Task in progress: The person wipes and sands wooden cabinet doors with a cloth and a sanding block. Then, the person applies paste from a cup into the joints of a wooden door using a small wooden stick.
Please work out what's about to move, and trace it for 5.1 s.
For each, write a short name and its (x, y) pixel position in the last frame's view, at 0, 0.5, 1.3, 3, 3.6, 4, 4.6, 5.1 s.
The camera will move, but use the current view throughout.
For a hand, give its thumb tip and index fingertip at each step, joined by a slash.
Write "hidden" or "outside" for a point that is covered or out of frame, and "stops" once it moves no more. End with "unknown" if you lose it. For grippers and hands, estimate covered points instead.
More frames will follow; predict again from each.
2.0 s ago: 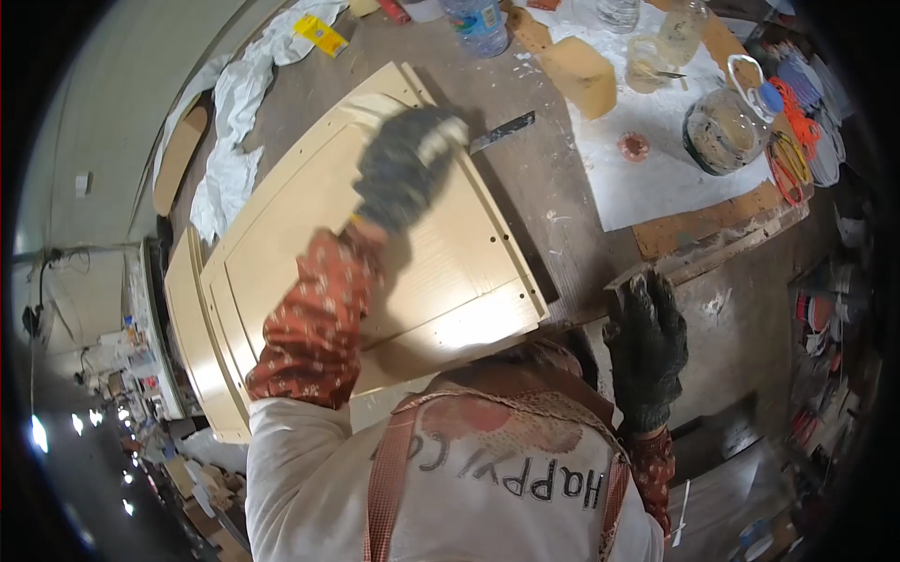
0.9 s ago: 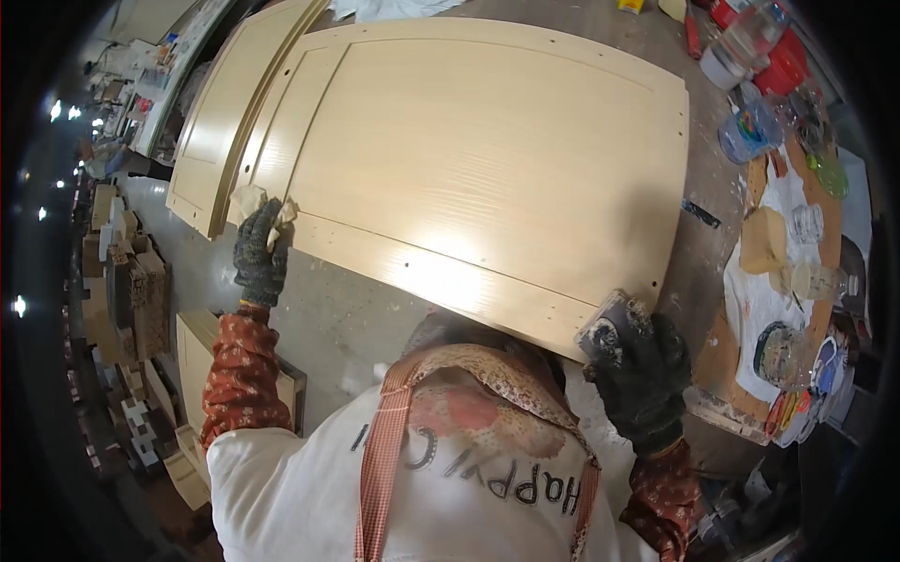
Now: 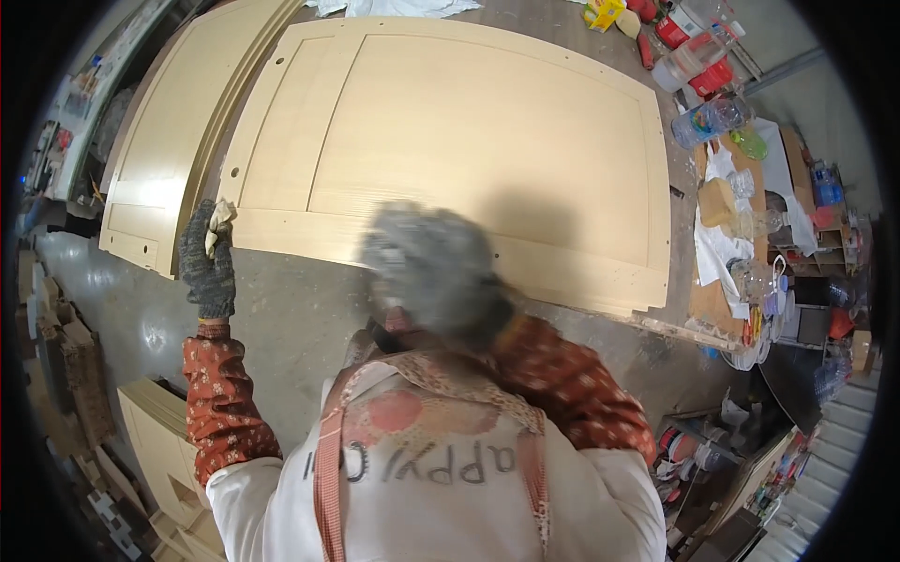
cream wiping cloth: (219, 222) (216, 221) (256, 182) (634, 246) (642, 312) (619, 277) (377, 131) (548, 213)
gray sanding block: (394, 239) (528, 233) (358, 254) (704, 258) (706, 257) (700, 249) (682, 246) (651, 184)
left hand: (218, 230)/(208, 206) (220, 226)/(206, 210) (266, 198)/(259, 164) (632, 249)/(644, 232) (648, 296)/(648, 283) (618, 278)/(633, 258) (371, 140)/(386, 106) (574, 281)/(597, 267)
right hand: (396, 262)/(386, 232) (533, 268)/(519, 235) (374, 265)/(345, 247) (683, 284)/(690, 268) (676, 276)/(681, 259) (666, 261)/(676, 237) (663, 263)/(685, 242) (627, 214)/(633, 186)

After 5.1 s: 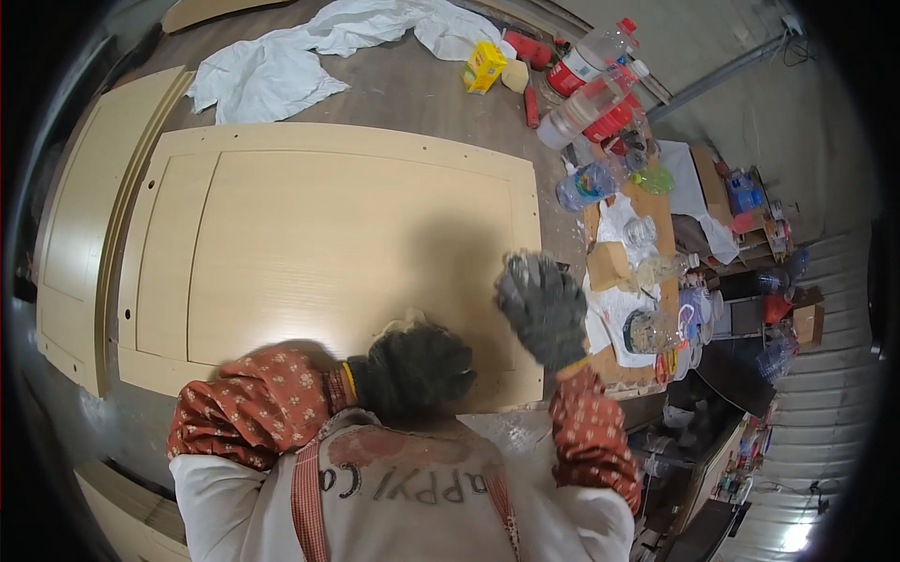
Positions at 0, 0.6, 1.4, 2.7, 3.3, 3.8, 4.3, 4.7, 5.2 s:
cream wiping cloth: (411, 326) (411, 332) (407, 319) (401, 310) (401, 313) (404, 312) (488, 311) (497, 193) (137, 246)
gray sanding block: (520, 277) (535, 338) (534, 381) hidden (595, 341) stops
yellow-orange sponge block: (607, 266) (607, 266) (607, 266) (565, 218) (530, 281) (512, 176) (548, 386) (573, 348) (550, 186)
left hand: (441, 390)/(464, 372) (442, 394)/(468, 376) (442, 387)/(466, 372) (447, 374)/(464, 356) (448, 375)/(468, 355) (444, 373)/(467, 359) (495, 323)/(509, 308) (505, 202)/(516, 184) (131, 260)/(123, 237)
right hand: (502, 303)/(507, 273) (537, 358)/(518, 335) (533, 405)/(526, 387) (571, 219)/(579, 191) (529, 304)/(518, 259) (512, 193)/(513, 151) (544, 412)/(538, 360) (559, 364)/(591, 328) (546, 194)/(577, 162)

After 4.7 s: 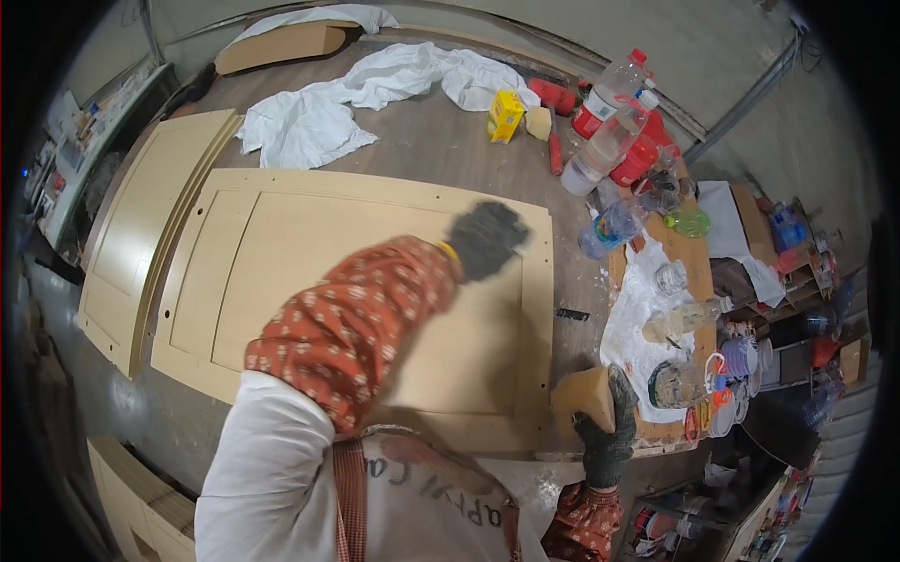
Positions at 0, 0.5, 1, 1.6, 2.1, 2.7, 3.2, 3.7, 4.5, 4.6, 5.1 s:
cream wiping cloth: (515, 242) (184, 262) (198, 390) (215, 419) (198, 412) (199, 380) (204, 447) hidden (137, 256) (146, 259) (102, 217)
yellow-orange sponge block: (584, 400) (571, 233) (401, 153) (188, 270) (199, 370) (533, 442) (581, 268) stops
light wooden cabinet door: (359, 295) (359, 295) (359, 295) (359, 295) (359, 295) (359, 295) (361, 333) (306, 196) (328, 261) (334, 278) (371, 292)
left hand: (523, 251)/(533, 233) (177, 273)/(172, 253) (195, 393)/(186, 382) (200, 421)/(198, 412) (177, 419)/(178, 406) (297, 415)/(295, 378) (277, 468)/(279, 442) unknown
right hand: (571, 417)/(608, 381) (564, 241)/(596, 207) (368, 158)/(395, 120) (168, 294)/(156, 255) (196, 372)/(164, 352) (542, 455)/(532, 417) (570, 369)/(564, 342) (631, 225)/(639, 195) (490, 260)/(529, 256) (498, 284)/(539, 277) (580, 267)/(613, 232)

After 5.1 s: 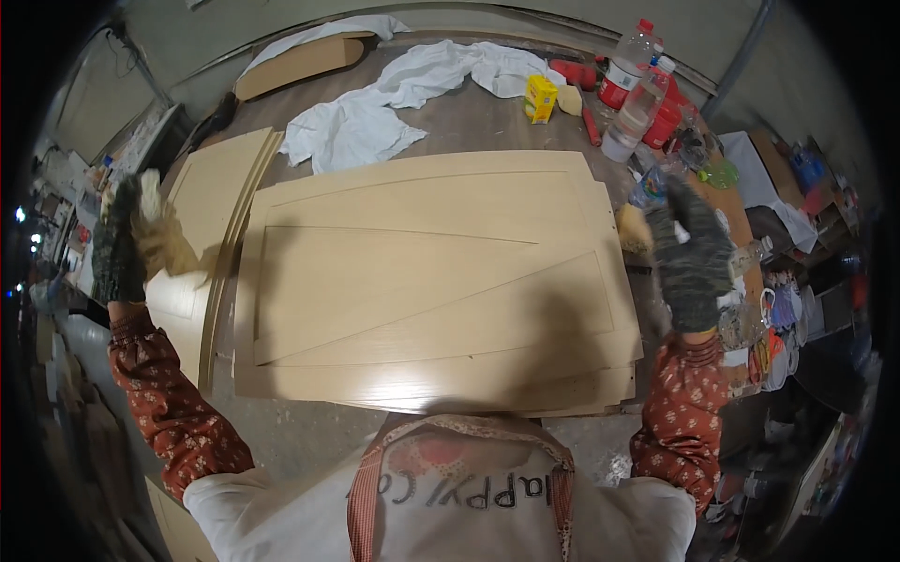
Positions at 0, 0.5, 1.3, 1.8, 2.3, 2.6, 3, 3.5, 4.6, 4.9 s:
cream wiping cloth: (163, 232) (440, 283) (369, 269) (378, 266) (382, 266) (382, 265) (379, 265) (394, 280) (364, 397) (225, 383)
gray sanding block: (687, 340) (687, 340) (686, 337) (612, 252) (604, 235) (583, 174) (613, 316) (629, 338) (506, 357) (521, 339)
left hand: (161, 202)/(189, 197) (407, 288)/(375, 232) (414, 273)/(423, 246) (425, 276)/(443, 243) (433, 280)/(447, 255) (426, 282)/(449, 251) (423, 274)/(441, 249) (436, 290)/(442, 262) (409, 387)/(407, 364) (226, 379)/(218, 370)
right hand: (646, 216)/(666, 183) (472, 297)/(462, 271) (665, 357)/(682, 312) (611, 273)/(610, 245) (600, 258)/(595, 236) (578, 192)/(580, 172) (602, 343)/(598, 313) (623, 360)/(626, 321) (530, 378)/(505, 355) (535, 366)/(516, 330)

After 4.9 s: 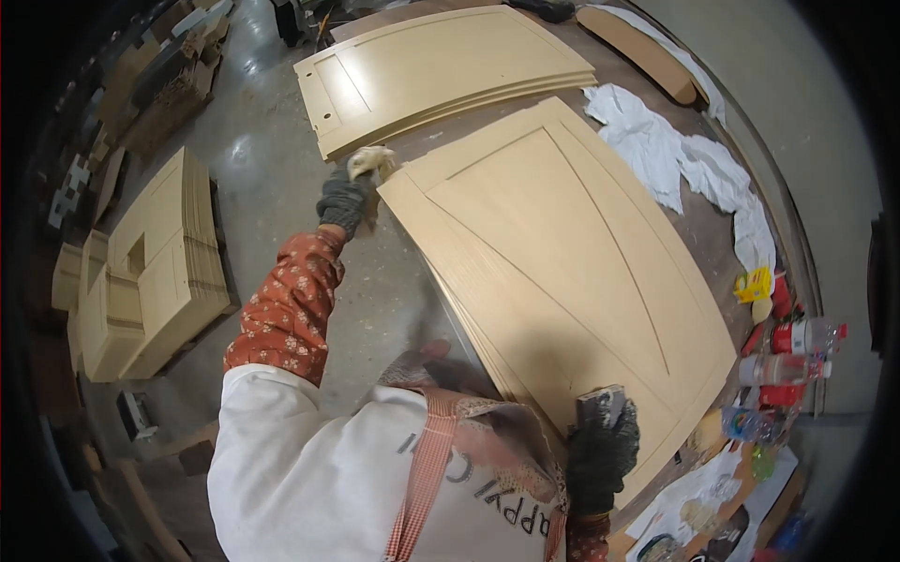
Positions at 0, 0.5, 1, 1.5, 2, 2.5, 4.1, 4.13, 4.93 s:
cream wiping cloth: (370, 171) (388, 231) (382, 215) (372, 220) (376, 227) (419, 156) (420, 165) (419, 165) (426, 157)
gray sanding block: (602, 407) (428, 226) (557, 106) (505, 177) (596, 136) (600, 145) (594, 128) (592, 126) (596, 136)
left hand: (375, 170)/(376, 157) (389, 210)/(386, 206) (396, 215)/(393, 209) (387, 221)/(384, 211) (384, 229)/(384, 215) (427, 166)/(422, 145) (505, 171)/(499, 145) stops
right hand: (577, 430)/(601, 397) (426, 260)/(425, 216) (549, 115)/(548, 97) (508, 188)/(509, 167) (574, 154)/(576, 130) (590, 166)/(586, 137) (573, 137)/(565, 113) (574, 137)/(566, 112) (594, 164)/(588, 139)

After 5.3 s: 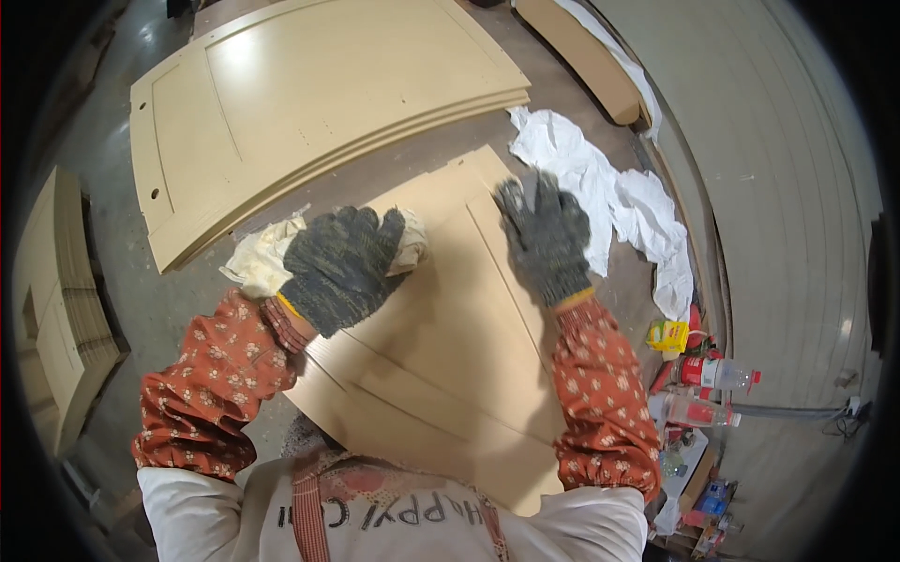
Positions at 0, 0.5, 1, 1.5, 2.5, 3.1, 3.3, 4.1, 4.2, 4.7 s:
cream wiping cloth: (288, 253) (289, 256) (289, 255) (289, 255) (288, 258) (286, 263) (288, 262) (285, 260) (287, 248) (442, 151)
gray sanding block: (525, 194) (540, 202) (502, 161) (513, 175) (510, 185) (497, 169) (505, 182) (580, 267) (614, 305) (583, 456)
left hand: (396, 268)/(393, 218) (401, 264)/(397, 219) (404, 266)/(398, 221) (402, 258)/(398, 215) (406, 266)/(404, 218) (412, 264)/(401, 229) (406, 268)/(397, 238) (405, 273)/(394, 233) (400, 248)/(395, 206) (459, 198)/(498, 195)
right hand: (510, 225)/(509, 193) (519, 223)/(521, 190) (492, 192)/(492, 158) (500, 199)/(496, 168) (508, 197)/(528, 151) (505, 193)/(509, 160) (502, 192)/(502, 171) (571, 284)/(593, 241) (597, 315)/(638, 287) (576, 452)/(617, 451)

